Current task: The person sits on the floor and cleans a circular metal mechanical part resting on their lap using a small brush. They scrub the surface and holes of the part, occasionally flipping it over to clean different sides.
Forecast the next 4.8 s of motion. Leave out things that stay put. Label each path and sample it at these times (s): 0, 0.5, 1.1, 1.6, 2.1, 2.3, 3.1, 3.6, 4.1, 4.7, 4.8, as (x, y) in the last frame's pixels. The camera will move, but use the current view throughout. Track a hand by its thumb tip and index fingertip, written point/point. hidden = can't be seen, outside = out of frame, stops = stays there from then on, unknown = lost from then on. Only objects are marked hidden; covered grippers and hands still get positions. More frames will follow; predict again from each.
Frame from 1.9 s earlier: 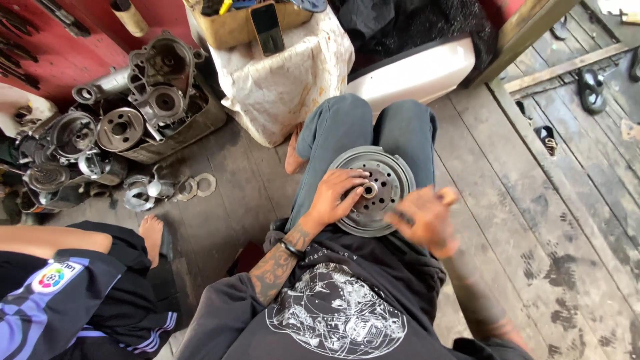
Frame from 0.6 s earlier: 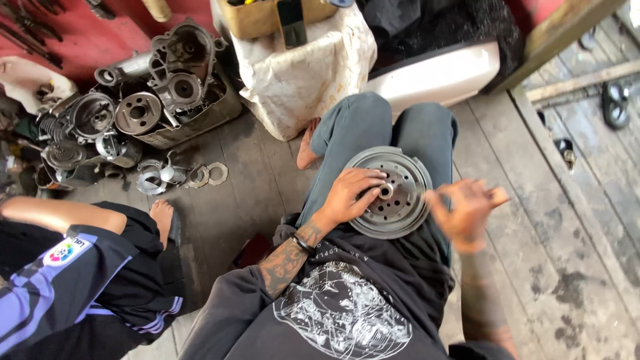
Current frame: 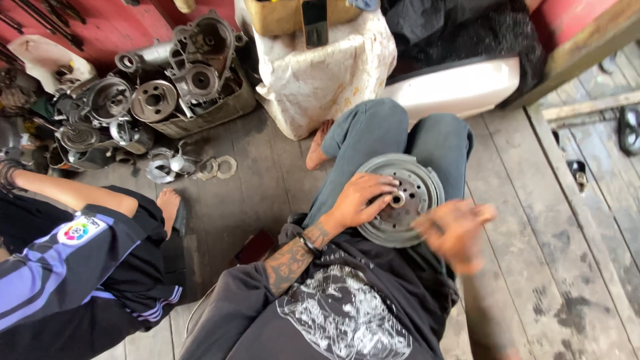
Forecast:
perforated metal hub plate: (398, 199) (397, 198) (398, 199) (397, 200) (397, 204) (398, 203) (397, 199) (394, 197) (402, 200) (400, 202) (379, 193)
blue-handled toothbrush: (448, 220) (446, 212) (444, 200) (441, 209) (444, 208) (458, 201) (434, 191) (409, 202) (460, 233) (480, 243) (473, 242)
left hand: (392, 196)/(396, 191) (391, 200)/(397, 185) (401, 210)/(403, 199) (400, 207)/(405, 194) (407, 213)/(408, 204) (409, 209)/(409, 204) (385, 203)/(398, 184) (384, 208)/(402, 185) (404, 216)/(412, 186) (408, 203)/(396, 203) (379, 179)/(379, 181)
right hand: (414, 219)/(426, 218) (446, 201)/(459, 207) (411, 200)/(417, 202) (415, 200)/(418, 210) (418, 201)/(425, 211) (445, 190)/(444, 193) (420, 187)/(419, 188) (399, 191)/(413, 201) (447, 233)/(444, 229) (488, 245)/(479, 248) (481, 243)/(472, 242)

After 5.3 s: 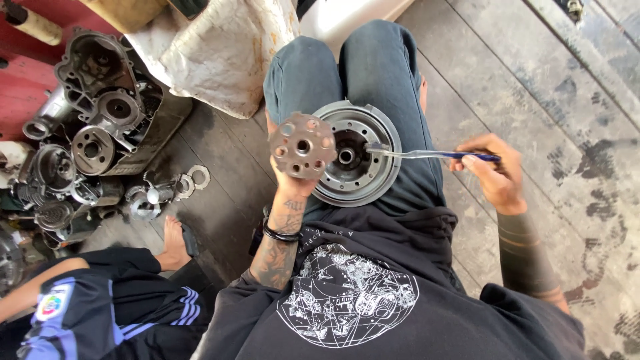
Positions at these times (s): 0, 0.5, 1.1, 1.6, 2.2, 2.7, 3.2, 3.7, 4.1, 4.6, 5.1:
perforated metal hub plate: (303, 147) (329, 157) (336, 169) (333, 182) (366, 204) (352, 209) (379, 235) (315, 164) (326, 163) (343, 153) (345, 155)
blue-handled toothbrush: (434, 154) (406, 170) (370, 187) (367, 201) (331, 178) (343, 197) (466, 107) (458, 156) (410, 150) (424, 139) (394, 144)
left hand: (329, 138)/(328, 138) (342, 147)/(347, 143) (341, 167)/(333, 150) (340, 182)/(332, 166) (377, 204)/(369, 186) (365, 197)/(361, 200) (397, 231)/(374, 224) (301, 166)/(306, 159) (330, 164)/(324, 156) (355, 156)/(339, 146) (358, 164)/(341, 151)
right hand: (463, 160)/(458, 147) (435, 178)/(433, 170) (401, 194)/(398, 216) (382, 200)/(397, 228) (368, 202)/(375, 227) (404, 160)/(382, 151) (499, 46)/(485, 66) (452, 138)/(449, 141) (404, 150)/(394, 145) (417, 140)/(407, 139) (385, 154)/(384, 138)

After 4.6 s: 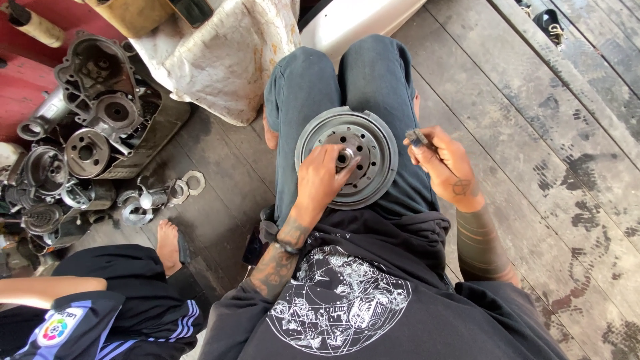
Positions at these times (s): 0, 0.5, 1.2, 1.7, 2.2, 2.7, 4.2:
blue-handled toothbrush: (424, 143) (395, 148) (401, 186) (430, 170) (469, 132) (422, 166) (469, 126)
left hand: (357, 160)/(342, 150) (359, 168)/(343, 155) (336, 164)/(340, 149) stops
right hand: (417, 144)/(407, 143) (387, 158)/(385, 142) (367, 196)/(369, 187) (396, 167)/(414, 177) (425, 132)/(431, 134) (379, 190)/(382, 182) (427, 124)/(436, 131)

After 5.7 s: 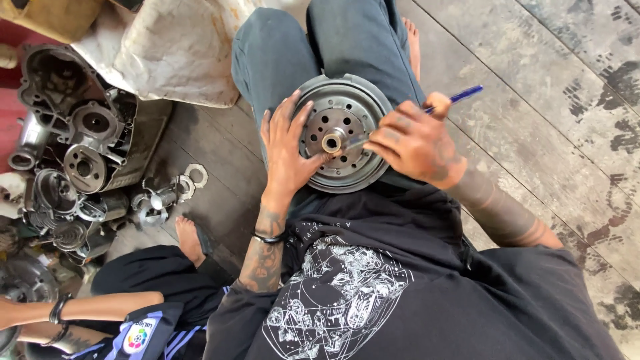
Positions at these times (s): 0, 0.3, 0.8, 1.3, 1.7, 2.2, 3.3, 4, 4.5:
round grey metal pulley drum: (337, 134) (334, 138) (335, 134) (336, 136) (342, 144) (327, 158) stops
blue-handled toothbrush: (412, 118) (418, 131) (433, 101) (441, 77) (387, 67) (370, 54) (371, 53) (396, 44) (381, 128)
left hand: (344, 149)/(312, 102) (337, 155)/(306, 109) (331, 180)/(298, 134) (315, 176)/(287, 136) (296, 144)/(280, 119) (262, 116)/(270, 107) (285, 78)/(280, 102) (252, 134)/(258, 158) (248, 131)/(252, 159)
right hand: (362, 139)/(374, 142) (363, 152)/(374, 155) (381, 112)/(395, 111) (394, 89)/(405, 90) (353, 80)/(363, 78) (342, 67)/(347, 71) (363, 56)/(374, 62) (406, 41)/(373, 76) (363, 134)/(378, 128)

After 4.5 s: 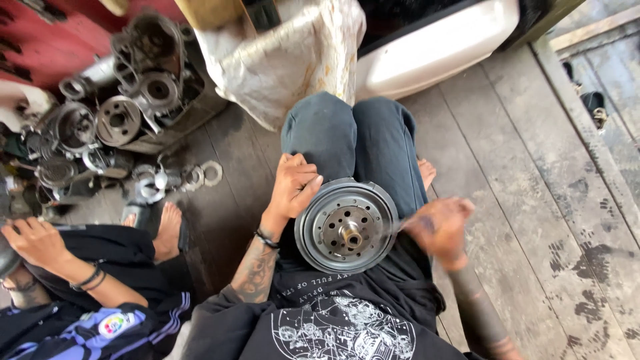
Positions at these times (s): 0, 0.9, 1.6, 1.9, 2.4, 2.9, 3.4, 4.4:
round grey metal pulley drum: (347, 225) (347, 225) (365, 212) stops
perforated metal hub plate: (350, 232) (350, 232) (361, 224) (359, 223) (358, 223) (360, 218) stops
blue-handled toothbrush: (420, 220) (422, 242) (435, 228) (424, 231) (457, 214) (448, 211) (407, 246) (407, 202)
left hand: (320, 175)/(306, 197) (347, 162)/(331, 183) (347, 219)/(352, 205) (337, 215)/(348, 204) (336, 214)/(347, 205) (336, 212)/(347, 202) (337, 212)/(346, 201) (329, 214)/(334, 189)
right hand: (404, 217)/(416, 218) (400, 240)/(418, 235) (423, 215)/(441, 216) (402, 227)/(414, 227) (437, 202)/(453, 202) (387, 245)/(402, 237) (394, 243)/(409, 235) (400, 198)/(414, 197)

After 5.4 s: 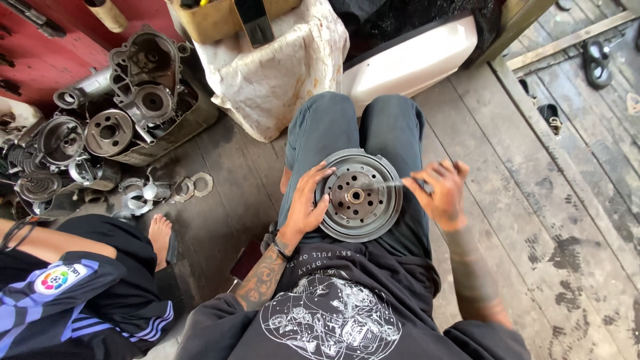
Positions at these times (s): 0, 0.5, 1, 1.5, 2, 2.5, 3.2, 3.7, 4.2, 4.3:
blue-handled toothbrush: (410, 181) (375, 208) (387, 211) (391, 212) (399, 205) (421, 191) (409, 205) (422, 193) (421, 193) (416, 200)
right hand: (402, 179)/(411, 177) (373, 209)/(382, 208) (383, 210)/(391, 208) (386, 211)/(394, 209) (394, 204)/(402, 202) (419, 190)/(426, 189) (402, 203)/(410, 203) (419, 188)/(427, 191) (411, 188)/(424, 191) (417, 195)/(419, 197)

